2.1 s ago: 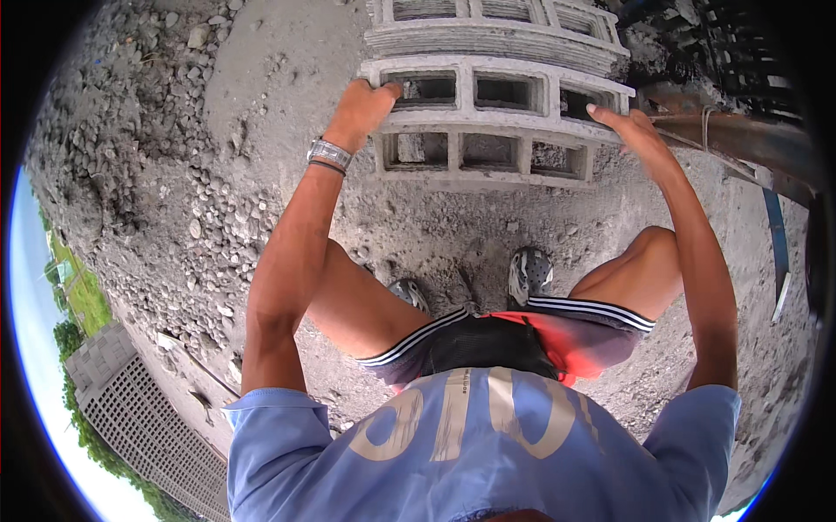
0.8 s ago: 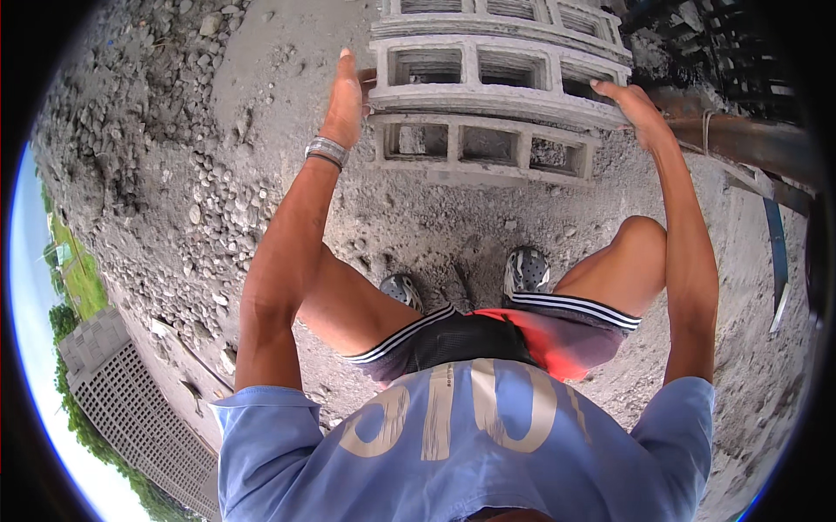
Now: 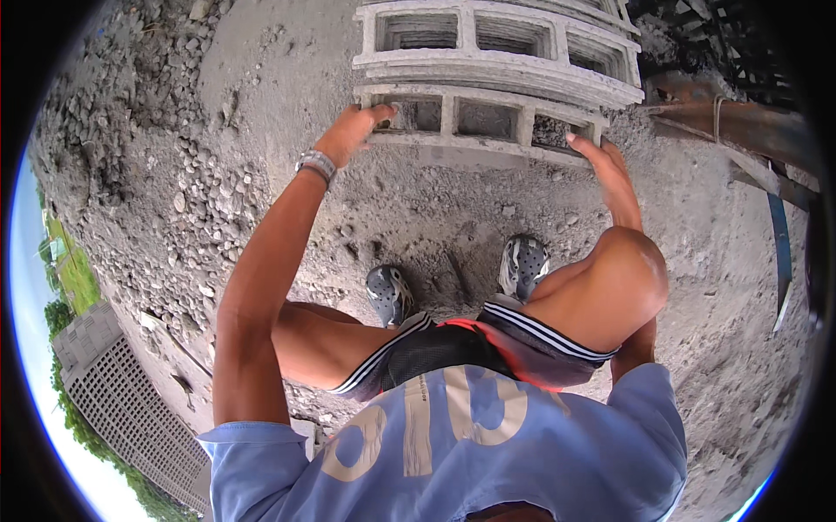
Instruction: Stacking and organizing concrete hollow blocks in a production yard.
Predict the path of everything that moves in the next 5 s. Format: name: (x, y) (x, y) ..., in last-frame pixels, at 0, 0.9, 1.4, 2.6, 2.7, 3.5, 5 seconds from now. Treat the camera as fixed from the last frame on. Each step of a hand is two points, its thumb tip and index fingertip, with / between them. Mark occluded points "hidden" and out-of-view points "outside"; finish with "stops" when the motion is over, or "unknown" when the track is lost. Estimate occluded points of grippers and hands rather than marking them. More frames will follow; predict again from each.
concrete hollow block: (486, 121) (482, 143) (479, 227) (469, 220) stops
thin ladder-shaped frame: hidden hidden hidden (484, 154) (479, 153) (447, 143) (490, 128)
left hand: (397, 111)/(381, 114) (386, 137)/(373, 143) (398, 224)/(395, 231) (379, 130)/(379, 125) (381, 127)/(381, 117) (296, 162)/(307, 152) (299, 157)/(311, 148)
right hand: (576, 141)/(587, 140) (574, 154)/(582, 153) (558, 228)/(559, 223) (630, 210)/(593, 183) (624, 221)/(590, 201) (537, 194)/(575, 179) (580, 148)/(623, 128)

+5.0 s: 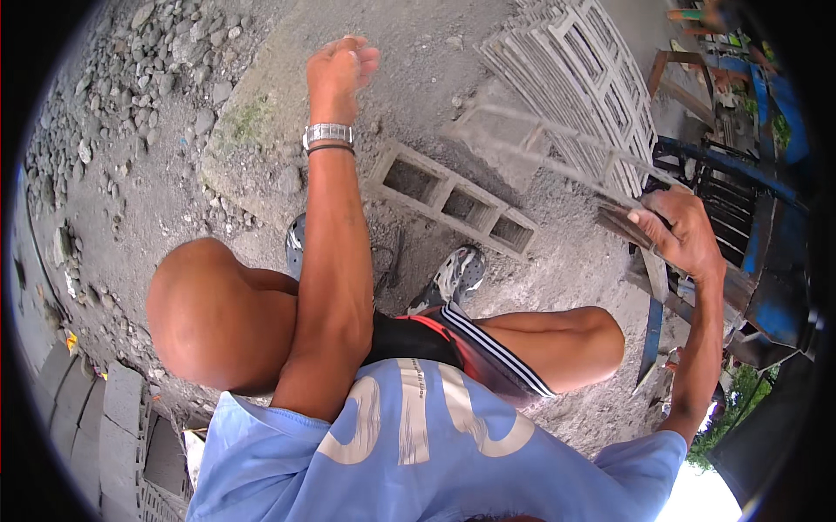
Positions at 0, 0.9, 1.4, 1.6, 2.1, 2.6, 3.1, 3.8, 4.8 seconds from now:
thin ladder-shaped frame: (575, 154) (611, 183) (601, 193) (616, 179) (596, 183) (639, 214) (620, 224) (627, 210) (529, 156)
left hand: (353, 37)/(365, 40) (363, 39)/(376, 40) (383, 41)/(395, 44) (384, 44)/(396, 46) (373, 42)/(386, 42) (381, 40)/(396, 41) (384, 44)/(398, 46) (385, 42)/(398, 45) (426, 16)/(429, 23)
right hand: (640, 210)/(661, 214) (653, 253)/(675, 254) (660, 255)/(683, 251) (660, 236)/(682, 239) (663, 243)/(682, 240) (673, 263)/(684, 265) (654, 268)/(671, 265) (656, 258)/(671, 253) (541, 225)/(549, 225)

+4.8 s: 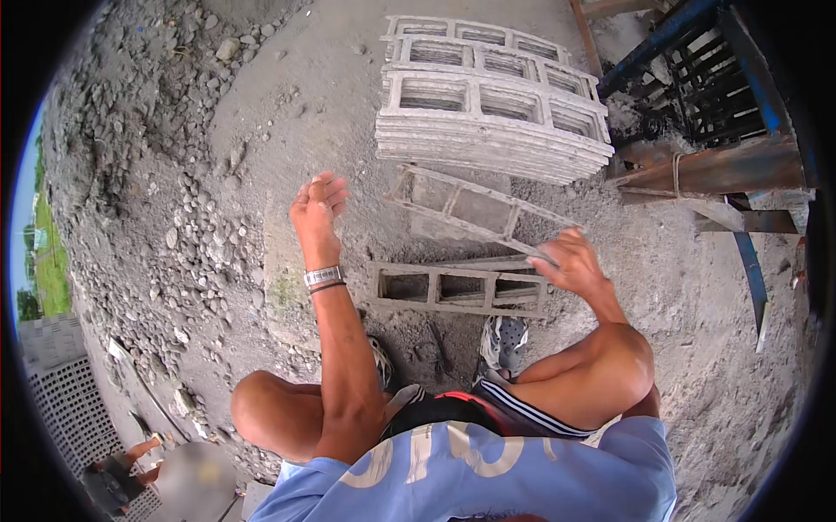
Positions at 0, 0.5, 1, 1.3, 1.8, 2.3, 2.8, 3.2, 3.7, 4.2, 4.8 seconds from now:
thin ladder-shaped frame: (481, 211) (464, 209) stops
stack of grey three-hole frames: (481, 35) (481, 35) (479, 44) (476, 46) (479, 52) (479, 53) (475, 57) (473, 56) (485, 65) (497, 77) (507, 77)
left hand: (317, 177)/(329, 174) (361, 22)/(358, 33) (399, 31)/(387, 36) (394, 26)/(380, 21) (402, 47)/(409, 35) (411, 45)/(413, 36) (413, 54)/(412, 44) (415, 55)/(411, 36) (408, 50)/(418, 40) (415, 54)/(413, 47) (418, 54)/(417, 46)
right hand: (534, 263)/(543, 257) (613, 121)/(613, 119) (560, 67)/(568, 65) (558, 69)/(566, 67) (562, 73)/(571, 70) (563, 74)/(569, 73) (562, 74)/(566, 75) (560, 72)/(564, 73) (542, 69)/(535, 54) (546, 71)/(542, 59) (549, 71)/(541, 58)

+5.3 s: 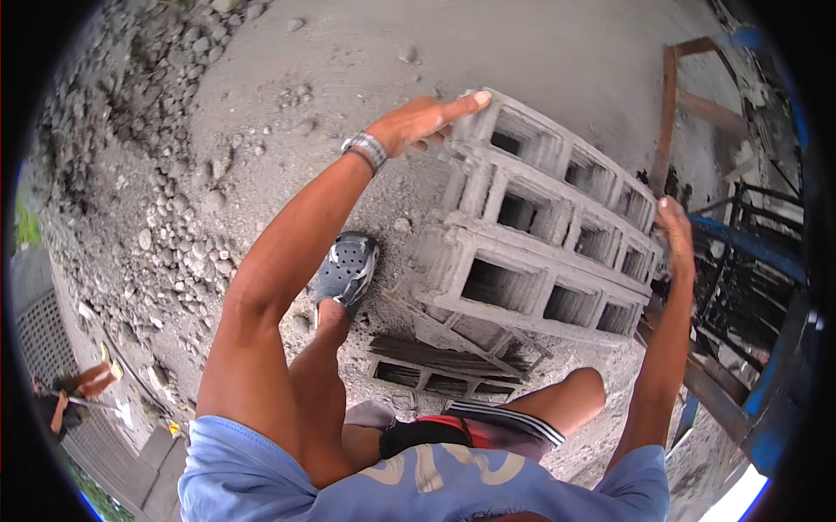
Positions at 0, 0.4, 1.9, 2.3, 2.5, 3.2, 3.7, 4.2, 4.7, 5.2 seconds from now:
stack of grey three-hole frames: (588, 171) (583, 168) (553, 160) (556, 163) (564, 169) (561, 160) (565, 154) (564, 155) (587, 155) (584, 147)
left hand: (483, 101)/(454, 120) (476, 113)/(447, 121) (414, 113)/(421, 149) (480, 102)/(459, 120) (489, 107)/(467, 123) (494, 117)/(472, 75) (497, 111)/(495, 87) (490, 107)/(499, 88) (512, 107)/(513, 101) (515, 112)/(520, 106)
right hand: (662, 200)/(662, 198) (674, 224)/(636, 220) (652, 238)/(622, 231) (644, 208)/(625, 204) (640, 198)/(624, 197) (647, 203)/(646, 201) (635, 188)/(644, 171) (621, 188)/(629, 174) (626, 182)/(633, 160) (636, 183)/(636, 167)

